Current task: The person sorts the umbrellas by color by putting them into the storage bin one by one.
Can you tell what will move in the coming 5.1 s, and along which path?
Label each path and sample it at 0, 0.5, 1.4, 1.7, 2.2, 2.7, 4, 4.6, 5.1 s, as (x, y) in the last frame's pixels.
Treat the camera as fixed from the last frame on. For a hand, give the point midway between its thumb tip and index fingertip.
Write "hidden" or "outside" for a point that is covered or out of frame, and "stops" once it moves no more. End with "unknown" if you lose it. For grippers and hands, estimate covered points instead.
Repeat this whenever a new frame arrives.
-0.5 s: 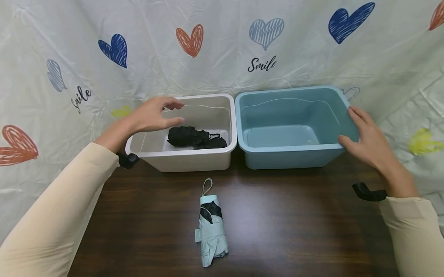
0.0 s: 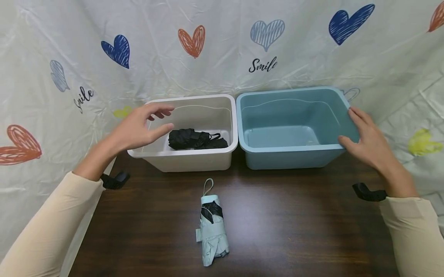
left hand: (178, 118) (167, 136) (189, 197) (200, 198) (215, 208) (220, 210) (224, 217) stops

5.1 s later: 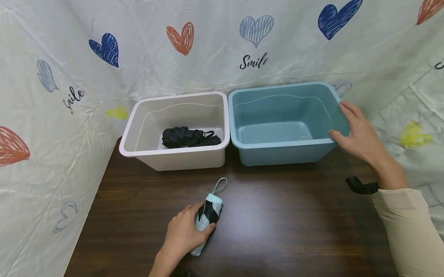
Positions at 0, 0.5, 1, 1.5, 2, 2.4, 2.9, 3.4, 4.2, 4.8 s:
light blue folded umbrella: (205, 224) (200, 225) (198, 219) (195, 206) (200, 192) (203, 184) (207, 167) (214, 152) (234, 130) (244, 117)
left hand: (215, 216) (212, 213) (208, 207) (205, 193) (210, 179) (214, 169) (218, 155) (225, 141) (245, 120) (256, 107)

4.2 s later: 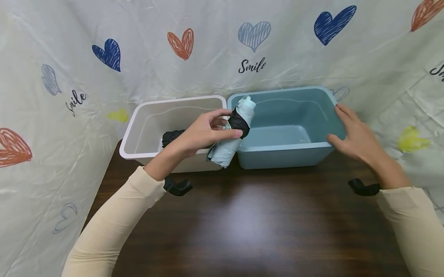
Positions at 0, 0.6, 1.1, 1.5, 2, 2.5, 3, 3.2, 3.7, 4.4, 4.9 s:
light blue folded umbrella: (232, 132) (242, 120) (248, 111) (252, 112) (264, 111) (269, 113) (269, 134) stops
left hand: (243, 122) (254, 110) (262, 103) (267, 105) (280, 107) (285, 111) (272, 104) (251, 107) (216, 119) (192, 135) (184, 154)

